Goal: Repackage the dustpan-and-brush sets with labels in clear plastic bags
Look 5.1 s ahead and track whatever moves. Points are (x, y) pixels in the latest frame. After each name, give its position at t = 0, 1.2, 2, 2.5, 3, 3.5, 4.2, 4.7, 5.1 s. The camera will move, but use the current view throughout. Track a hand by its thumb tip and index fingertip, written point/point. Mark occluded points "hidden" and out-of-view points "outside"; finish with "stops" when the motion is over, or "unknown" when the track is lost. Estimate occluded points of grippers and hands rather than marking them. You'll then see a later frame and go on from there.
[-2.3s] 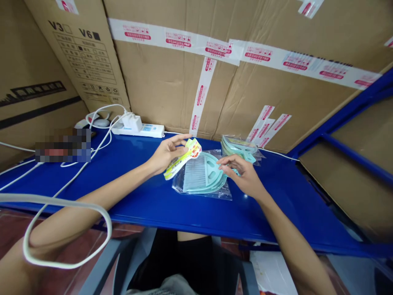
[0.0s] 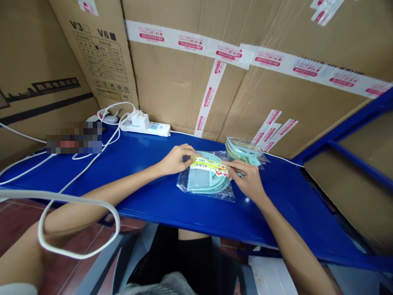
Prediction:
yellow-green paper label: (209, 166) (172, 143) (202, 184) (252, 197) (251, 198) (252, 203) (258, 208) stops
clear plastic bag: (206, 179) (206, 179) (206, 179) (206, 179) (206, 179) (206, 179) (206, 179) (211, 178) (206, 170)
mint hand brush: (209, 175) (209, 175) (209, 175) (209, 175) (209, 175) (209, 175) (209, 175) (212, 170) (208, 164)
mint dustpan: (209, 178) (209, 178) (209, 178) (209, 178) (209, 178) (209, 178) (209, 178) (213, 175) (208, 167)
mint dustpan: (211, 187) (211, 187) (211, 187) (211, 187) (211, 187) (211, 187) (211, 187) (213, 185) (212, 177)
left hand: (197, 160)/(204, 157) (176, 139)/(174, 139) (209, 179)/(206, 177) (201, 161)/(198, 162) (200, 163)/(197, 163) (199, 164)/(196, 165) (198, 165)/(197, 166) (203, 191)/(211, 174) (187, 174)/(202, 162)
right hand: (227, 166)/(219, 163) (226, 167)/(221, 163) (219, 173)/(213, 167) (253, 184)/(251, 184) (251, 182)/(251, 182) (244, 189)/(249, 185) (256, 164)/(255, 169) (227, 166)/(224, 164) (224, 168)/(222, 166)

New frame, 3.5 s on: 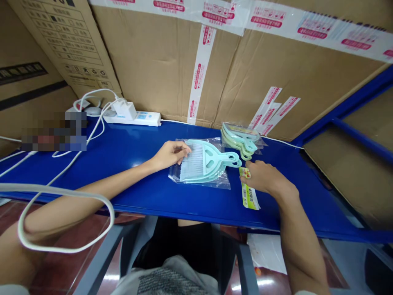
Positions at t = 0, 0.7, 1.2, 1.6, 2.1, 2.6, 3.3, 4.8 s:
clear plastic bag: (200, 166) (200, 166) (202, 167) (198, 159) (198, 155) (199, 149) (200, 145) (239, 149)
mint hand brush: (204, 159) (204, 159) (203, 160) (199, 153) (199, 150) (200, 144) stops
mint hand brush: hidden hidden hidden (208, 164) (204, 163) (202, 161) (203, 172) (203, 172)
mint dustpan: (206, 163) (206, 163) (207, 163) (202, 156) (200, 153) (200, 148) stops
mint dustpan: (207, 175) (207, 175) (208, 174) (207, 166) (204, 165) (202, 163) (203, 175) (203, 175)
left hand: (192, 154)/(189, 155) (191, 154)/(190, 155) (196, 181)/(204, 163) (180, 165)/(196, 151) (183, 167)/(185, 160) (181, 161)/(181, 162) (184, 140)/(189, 140) (177, 133)/(199, 141)
right hand: (241, 176)/(247, 172) (253, 149)/(253, 155) (222, 154)/(219, 152) (218, 156)/(216, 154) (220, 167)/(217, 162) (220, 163)/(213, 156) (231, 153)/(224, 153) (247, 143)/(250, 137)

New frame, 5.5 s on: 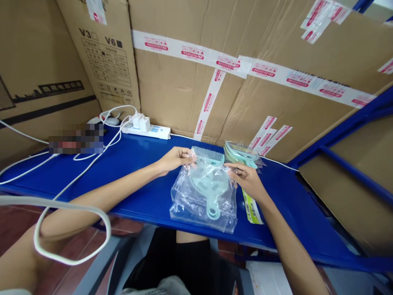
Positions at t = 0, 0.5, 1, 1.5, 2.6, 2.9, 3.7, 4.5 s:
clear plastic bag: (205, 193) (209, 182) (184, 125) (142, 148) (128, 150) (135, 150) stops
mint hand brush: (208, 161) (208, 161) (208, 161) (208, 161) (208, 161) (208, 161) (212, 161) (213, 167)
mint hand brush: (209, 184) (209, 184) (209, 184) (209, 184) (209, 184) (209, 184) (181, 175) (180, 178)
mint dustpan: (208, 163) (208, 163) (208, 163) (208, 163) (208, 163) (208, 163) (212, 164) (213, 169)
mint dustpan: (209, 187) (209, 187) (209, 187) (209, 187) (209, 187) (209, 187) (180, 179) (180, 182)
left hand: (199, 161)/(196, 158) (201, 169)/(201, 159) (169, 140)/(170, 139) (152, 165)/(155, 159) (155, 150)/(155, 140) (185, 158)/(192, 146) (171, 159)/(185, 153) (165, 201)/(172, 190)
right hand: (227, 172)/(223, 166) (233, 167)/(234, 161) (234, 165)/(237, 158) (232, 166)/(231, 163) (230, 168)/(228, 167) (212, 190)/(207, 175) (218, 181)/(213, 177) (218, 183)/(212, 176)

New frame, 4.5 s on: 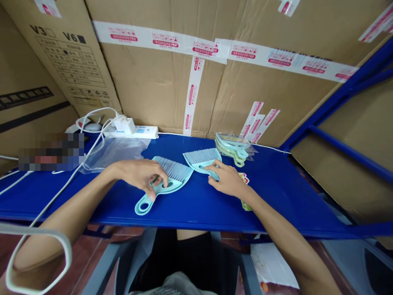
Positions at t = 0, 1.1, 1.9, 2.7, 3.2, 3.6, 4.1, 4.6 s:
mint hand brush: (204, 161) (212, 140) (205, 145) (194, 158) (194, 154) (193, 155) (192, 155) (205, 128)
mint hand brush: (169, 177) (176, 147) (196, 156) (189, 165) (189, 161) (189, 162) (188, 162) (203, 131)
mint dustpan: (204, 163) (210, 152) stops
left hand: (156, 202)/(163, 190) (180, 153)/(178, 154) (187, 166)/(190, 147) (184, 158)/(181, 151) (177, 148)/(182, 148) (186, 161)/(186, 152) (185, 161)/(185, 151) (177, 160)/(177, 163)
right hand: (210, 176)/(205, 169) (216, 164)/(213, 158) (214, 178)/(210, 163) (209, 169)/(203, 158) (214, 165)/(207, 152) (213, 167)/(204, 153) (211, 169)/(204, 154) (217, 145)/(215, 129)

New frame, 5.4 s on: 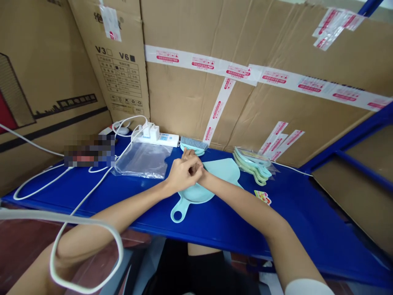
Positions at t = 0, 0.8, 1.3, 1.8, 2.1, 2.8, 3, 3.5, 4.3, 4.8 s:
mint dustpan: (223, 170) (223, 170) (223, 170) (222, 169) (231, 162) (198, 188) (196, 188) (204, 188) (219, 156) (220, 155)
mint dustpan: (195, 192) (195, 192) (195, 192) (195, 192) (195, 192) (195, 192) (196, 194) (202, 194) (219, 160) (219, 159)
left hand: (200, 168)/(198, 171) (188, 157)/(184, 151) (187, 167)/(189, 159) (187, 166)/(188, 163) (189, 166)/(188, 163) (184, 149)/(184, 152) (186, 153)/(187, 155) (191, 162)/(189, 163) (189, 167)/(187, 167) (191, 167)/(187, 167)

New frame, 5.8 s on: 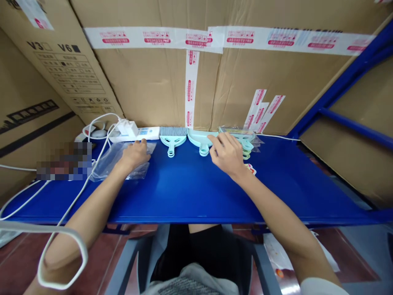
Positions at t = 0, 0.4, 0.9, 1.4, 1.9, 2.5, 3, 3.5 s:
mint dustpan-and-brush set with label: (239, 138) (239, 138) (233, 138) (232, 136) (213, 119) (186, 149) (185, 150) (174, 149)
clear plastic bag: (241, 137) (241, 137) (234, 136) (233, 135) (215, 119) (187, 150) (192, 149) (245, 122)
left hand: (148, 155)/(144, 145) (147, 152)/(146, 146) (162, 146)/(156, 140) (161, 143)/(161, 141) (169, 140)/(169, 132) (174, 146)/(176, 145) (174, 145)/(175, 147) (167, 141)/(167, 143)
right hand: (215, 144)/(206, 137) (251, 130)/(247, 121) (236, 146)/(243, 137) (240, 142)/(243, 140) (230, 134)/(227, 126) (208, 151)/(205, 135) (210, 142)/(210, 148) (264, 117)/(262, 124)

